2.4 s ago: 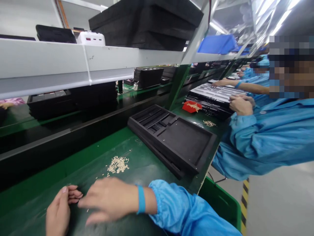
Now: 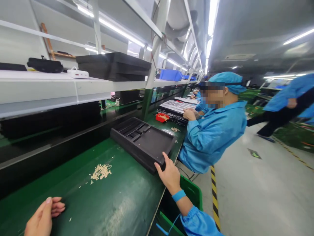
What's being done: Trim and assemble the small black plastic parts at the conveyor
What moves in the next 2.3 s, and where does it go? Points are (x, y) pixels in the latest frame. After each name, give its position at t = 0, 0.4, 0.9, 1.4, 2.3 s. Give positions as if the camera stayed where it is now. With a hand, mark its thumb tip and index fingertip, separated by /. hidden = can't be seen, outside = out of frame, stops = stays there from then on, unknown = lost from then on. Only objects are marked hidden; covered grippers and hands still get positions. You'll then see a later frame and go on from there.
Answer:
black compartment tray: (144, 140) (119, 147) stops
left hand: (52, 197)/(58, 201) (41, 205)/(54, 208) outside outside (38, 228)/(39, 224)
right hand: (157, 161)/(164, 152) outside/(92, 231) unknown

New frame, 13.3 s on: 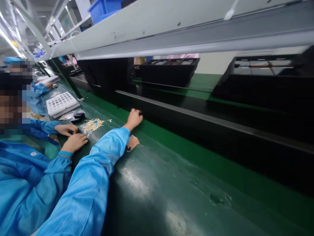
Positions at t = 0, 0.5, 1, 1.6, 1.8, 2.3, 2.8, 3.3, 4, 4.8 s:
small oblong black plastic part: (140, 113) (158, 124) (185, 140) (251, 216) (251, 221) (250, 218) (247, 215) (252, 223) (251, 225) outside
left hand: (141, 116)/(141, 112) (129, 108)/(126, 106) (193, 140)/(187, 141) outside/(261, 221) outside/(266, 229) (263, 230)/(264, 233) outside/(264, 219) (265, 232)/(264, 233) outside/(260, 235) outside

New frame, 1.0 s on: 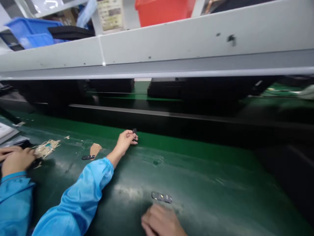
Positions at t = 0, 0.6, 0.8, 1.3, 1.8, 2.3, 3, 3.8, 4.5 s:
small oblong black plastic part: (161, 197) (161, 197) (161, 197) (161, 197) (161, 197) (161, 197) (161, 197) (159, 208) (160, 207)
small oblong black plastic part: (134, 134) (171, 164) (172, 166) (172, 165) (171, 164) (173, 168) (173, 169) (158, 205) (160, 206)
small oblong black plastic part: (88, 157) (88, 157) (88, 157) (88, 157) (88, 157) (88, 157) (88, 157) (88, 157) (120, 160)
left hand: (137, 132)/(135, 134) (179, 167)/(175, 164) (178, 167)/(177, 167) (175, 167)/(177, 169) (178, 166)/(176, 161) (175, 168)/(176, 169) (176, 172)/(176, 172) (159, 212)/(158, 203) (98, 158)/(100, 158)
right hand: (146, 220)/(143, 224) (178, 162)/(176, 158) (173, 161)/(168, 157) (175, 163)/(169, 158) (183, 158)/(180, 157) (175, 163)/(174, 161) (174, 168)/(174, 165) (166, 212)/(166, 212) (159, 192)/(162, 196)

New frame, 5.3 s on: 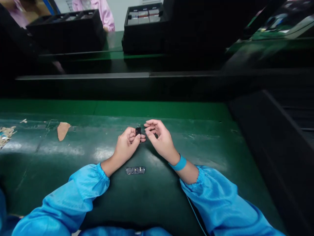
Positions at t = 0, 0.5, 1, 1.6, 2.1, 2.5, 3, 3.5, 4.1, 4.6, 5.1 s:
small oblong black plastic part: (138, 132) (140, 136) (141, 136) (141, 134) (141, 135) (139, 135) (141, 135) (140, 135) (141, 137) stops
left hand: (142, 136)/(139, 135) (143, 139)/(144, 143) (143, 139)/(143, 144) (144, 137)/(145, 137) (145, 138)/(145, 137) (145, 136)/(145, 132) (145, 138)/(146, 139) (146, 139)/(146, 139) (144, 140)/(144, 141) (147, 139)/(148, 140) (147, 138)/(147, 141)
right hand: (146, 131)/(146, 124) (142, 135)/(136, 129) (143, 135)/(136, 131) (143, 134)/(140, 129) (146, 133)/(141, 129) (150, 130)/(146, 129) (142, 135)/(137, 128) (142, 135)/(136, 130) (143, 136)/(137, 132) (144, 135)/(139, 131) (143, 134)/(140, 131)

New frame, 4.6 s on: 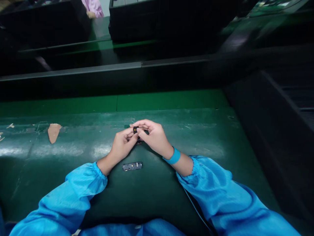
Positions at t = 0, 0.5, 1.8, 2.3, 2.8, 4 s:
small oblong black plastic part: (132, 167) (132, 167) (127, 173) (127, 164) (124, 159) hidden
small oblong black plastic part: (132, 166) (132, 166) (127, 171) (127, 162) (124, 158) hidden
small oblong black plastic part: (137, 134) (136, 133) (127, 169) (127, 162) (124, 158) hidden
left hand: (141, 134)/(142, 135) (141, 133)/(142, 136) (121, 170)/(116, 153) (128, 168)/(129, 159) (131, 160)/(134, 154) (88, 187)/(93, 185)
right hand: (138, 130)/(133, 127) (137, 129)/(133, 127) (130, 172)/(133, 171) (132, 164)/(131, 157) (139, 162)/(138, 158) unknown

